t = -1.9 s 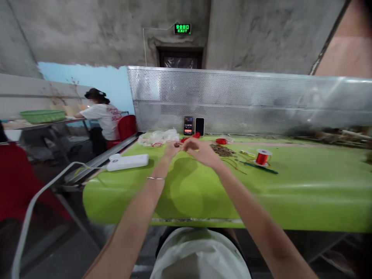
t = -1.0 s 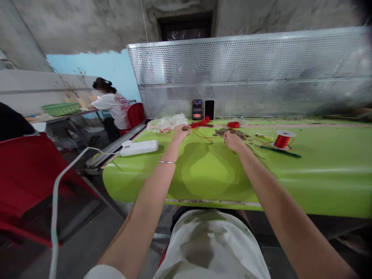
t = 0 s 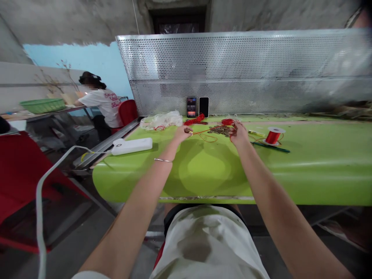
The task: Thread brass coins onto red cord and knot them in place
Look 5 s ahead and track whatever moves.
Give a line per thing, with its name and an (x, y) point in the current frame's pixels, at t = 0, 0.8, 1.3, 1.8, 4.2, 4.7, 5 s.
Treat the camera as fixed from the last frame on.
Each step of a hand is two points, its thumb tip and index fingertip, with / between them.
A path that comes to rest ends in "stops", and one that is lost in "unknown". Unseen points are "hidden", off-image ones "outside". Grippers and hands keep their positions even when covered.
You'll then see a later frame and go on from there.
red cord: (208, 133) (208, 135) (208, 135) (209, 135) (216, 138) (209, 137) (209, 137)
right hand: (233, 119)/(235, 124) (234, 123)/(236, 124) (234, 122)/(235, 124) (234, 122)/(235, 124) (250, 184)/(245, 191) (224, 141)/(223, 140) (226, 139)/(224, 138)

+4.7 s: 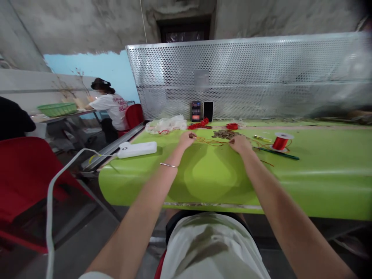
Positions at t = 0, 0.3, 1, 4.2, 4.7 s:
red cord: (214, 142) (214, 142) (211, 137) (208, 132) (209, 136)
right hand: (230, 146)/(229, 144) (231, 144)/(230, 143) (235, 130)/(236, 130) (246, 130)/(248, 130) (247, 130)/(251, 131)

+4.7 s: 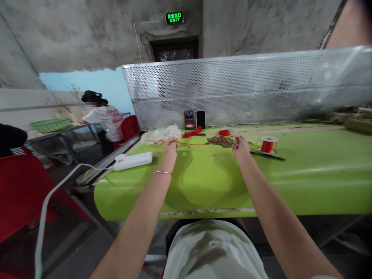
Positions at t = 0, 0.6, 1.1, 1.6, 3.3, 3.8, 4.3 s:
red cord: (202, 143) (204, 140) (206, 139) (210, 139) (240, 148) (237, 146) (221, 157)
left hand: (177, 142)/(175, 141) (178, 141)/(176, 141) (177, 140)/(174, 140) (178, 140)/(175, 140) (187, 149)/(186, 145) stops
right hand: (236, 136)/(240, 137) (241, 140)/(246, 139) (245, 140)/(250, 141) (255, 143)/(262, 141) (309, 155)/(307, 153) unknown

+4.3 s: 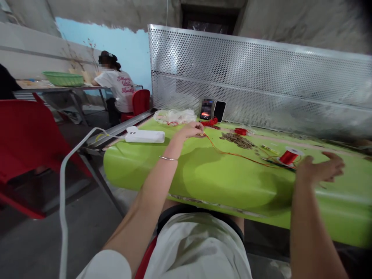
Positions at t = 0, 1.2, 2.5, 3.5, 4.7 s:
brass coin: (202, 134) (210, 133) (212, 128) (210, 133) (203, 131)
left hand: (204, 135)/(202, 131) (212, 130)/(212, 136) (213, 128)/(212, 130) (212, 135)/(211, 136) (205, 128)/(205, 129)
right hand: (302, 149)/(308, 147) (212, 134)/(211, 135) (216, 128)/(215, 132) (212, 135)/(210, 135) (217, 135)/(217, 137)

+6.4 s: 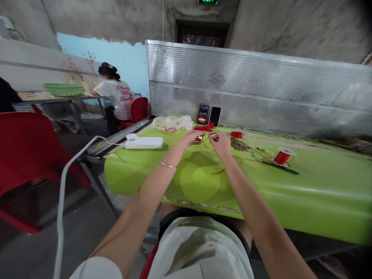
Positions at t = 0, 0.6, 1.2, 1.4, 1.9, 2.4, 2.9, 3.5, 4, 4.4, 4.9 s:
brass coin: (201, 137) (196, 134) (208, 137) (209, 135) (207, 135) (204, 133) (206, 136) (206, 136) (207, 139) (210, 139) (205, 133)
left hand: (205, 134)/(203, 135) (199, 130)/(198, 131) (209, 139)/(209, 139) (209, 135)/(211, 135) (209, 134)/(210, 134) (206, 134)/(207, 134) (205, 138)/(205, 139) (205, 139)/(209, 135) (207, 140)/(209, 142) (212, 140)/(213, 142) (208, 133)/(209, 133)
right hand: (209, 136)/(208, 135) (216, 143)/(216, 144) (222, 108)/(220, 107) (208, 116)/(206, 116) (210, 133)/(208, 133) (213, 128)/(209, 130) (208, 134)/(207, 135) (209, 135)/(209, 137) (214, 132)/(211, 131) (213, 134)/(212, 132) (209, 135)/(208, 135)

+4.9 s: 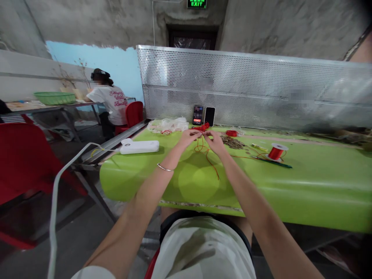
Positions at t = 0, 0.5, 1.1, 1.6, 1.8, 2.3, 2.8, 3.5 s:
red cord: (206, 150) (207, 150) (214, 144) (213, 140) (215, 145) (217, 151) (217, 151) (224, 152)
brass coin: (200, 134) (195, 134) stops
left hand: (202, 134)/(203, 134) (198, 132)/(199, 133) (197, 132)/(197, 133) (193, 130)/(193, 132) (193, 130)/(193, 132) (195, 130)/(194, 133) stops
right hand: (203, 136)/(203, 136) (202, 135)/(204, 137) (225, 123)/(229, 132) (251, 124)/(247, 131) (260, 129)/(255, 133) (260, 125)/(255, 129) (238, 144)/(239, 136) (194, 142)/(195, 141)

